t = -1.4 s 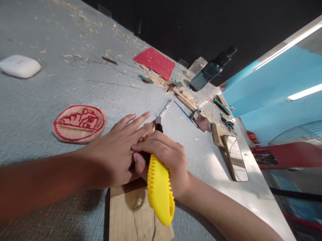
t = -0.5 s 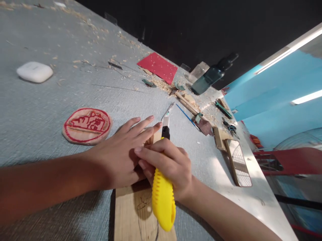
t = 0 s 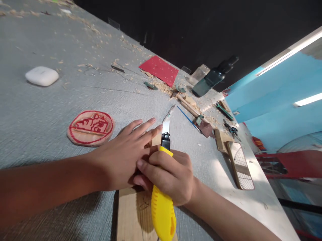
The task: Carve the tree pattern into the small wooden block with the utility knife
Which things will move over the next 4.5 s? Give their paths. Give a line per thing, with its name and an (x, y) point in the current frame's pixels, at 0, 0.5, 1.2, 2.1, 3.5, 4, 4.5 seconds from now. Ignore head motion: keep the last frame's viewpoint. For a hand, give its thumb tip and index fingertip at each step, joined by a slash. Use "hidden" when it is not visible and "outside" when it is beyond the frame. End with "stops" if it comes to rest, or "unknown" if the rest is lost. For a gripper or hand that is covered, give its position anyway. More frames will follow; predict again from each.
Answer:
yellow utility knife: (163, 186) (230, 185) (212, 149) (211, 169) (225, 170) (221, 169) (218, 177)
small wooden block with tree pattern: (153, 144) (154, 152) (150, 151) stops
left hand: (146, 170)/(163, 149) (154, 163)/(165, 139) (155, 163)/(160, 135) (153, 165)/(162, 135) stops
right hand: (133, 181)/(138, 169) (217, 178)/(187, 152) (194, 139)/(191, 143) (188, 158)/(180, 153) (198, 155)/(188, 155) (195, 154)/(186, 152) (184, 161)/(176, 163)

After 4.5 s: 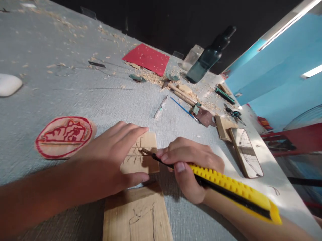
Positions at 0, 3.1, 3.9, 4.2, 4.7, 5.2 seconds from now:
yellow utility knife: (214, 182) (210, 164) (204, 170) (202, 162) (195, 169) (196, 170)
right hand: (174, 163)/(161, 168) (175, 152)/(172, 158) (181, 161)/(174, 164) (183, 156)/(169, 155) (173, 165)/(162, 160) (182, 164)/(170, 167)

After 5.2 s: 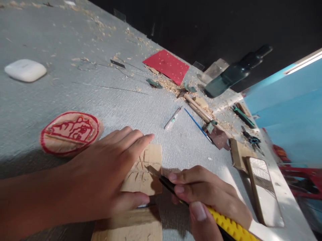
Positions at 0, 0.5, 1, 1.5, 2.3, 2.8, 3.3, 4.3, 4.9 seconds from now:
yellow utility knife: (211, 214) (218, 218) (219, 227) (218, 221) (208, 232) outside outside (198, 233) (178, 202)
small wooden block with tree pattern: (141, 170) (141, 169) (139, 167) (139, 169) (140, 169) (140, 168) (137, 179) (135, 178) (135, 168)
left hand: (145, 188)/(154, 140) (143, 186)/(153, 141) (143, 179)/(152, 139) (146, 186)/(153, 138) (147, 186)/(153, 137) (146, 182)/(153, 137) (147, 190)/(157, 176) (149, 174)/(152, 173) (137, 155)/(152, 151)
right hand: (192, 199)/(177, 198) (199, 199)/(180, 194) (177, 195)/(164, 201) (188, 192)/(173, 190) (194, 209)/(172, 202) unknown

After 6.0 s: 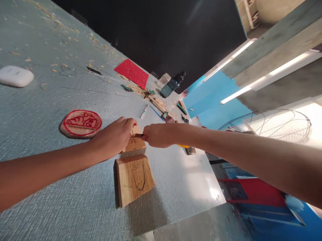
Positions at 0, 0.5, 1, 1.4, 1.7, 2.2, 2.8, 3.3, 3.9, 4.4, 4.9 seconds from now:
yellow utility knife: (164, 140) (150, 145) (145, 142) (146, 143) (148, 141) (156, 147) (150, 142) (157, 146) (167, 152) (160, 155) (148, 142)
right hand: (148, 139)/(151, 145) (143, 145)/(146, 153) (143, 144)/(147, 152) (143, 145)/(146, 152) (146, 144)/(151, 150) stops

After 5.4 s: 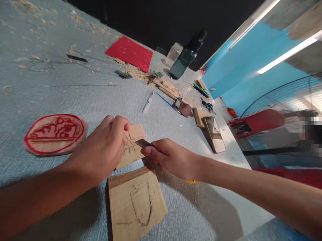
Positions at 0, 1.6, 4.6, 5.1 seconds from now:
yellow utility knife: (164, 159) (156, 136) (157, 151) (158, 148)
small wooden block with tree pattern: (129, 145) (133, 150) (132, 153) (134, 151)
left hand: (119, 135)/(126, 132) (122, 151)/(135, 138) unknown
right hand: (143, 149)/(156, 163) (152, 138)/(162, 148) (156, 154)/(162, 159) (164, 150)/(171, 159)

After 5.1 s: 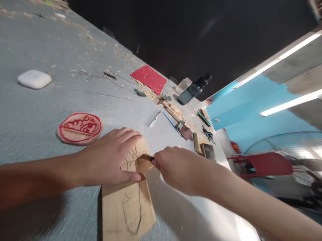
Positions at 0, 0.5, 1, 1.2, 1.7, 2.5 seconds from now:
yellow utility knife: (155, 161) (157, 161) (157, 162) (156, 161) (156, 162) (172, 177)
right hand: (160, 163)/(164, 174) (156, 160)/(165, 174) (156, 162)/(165, 174) (156, 161)/(163, 173) (156, 162)/(163, 175) (155, 167)/(162, 181)

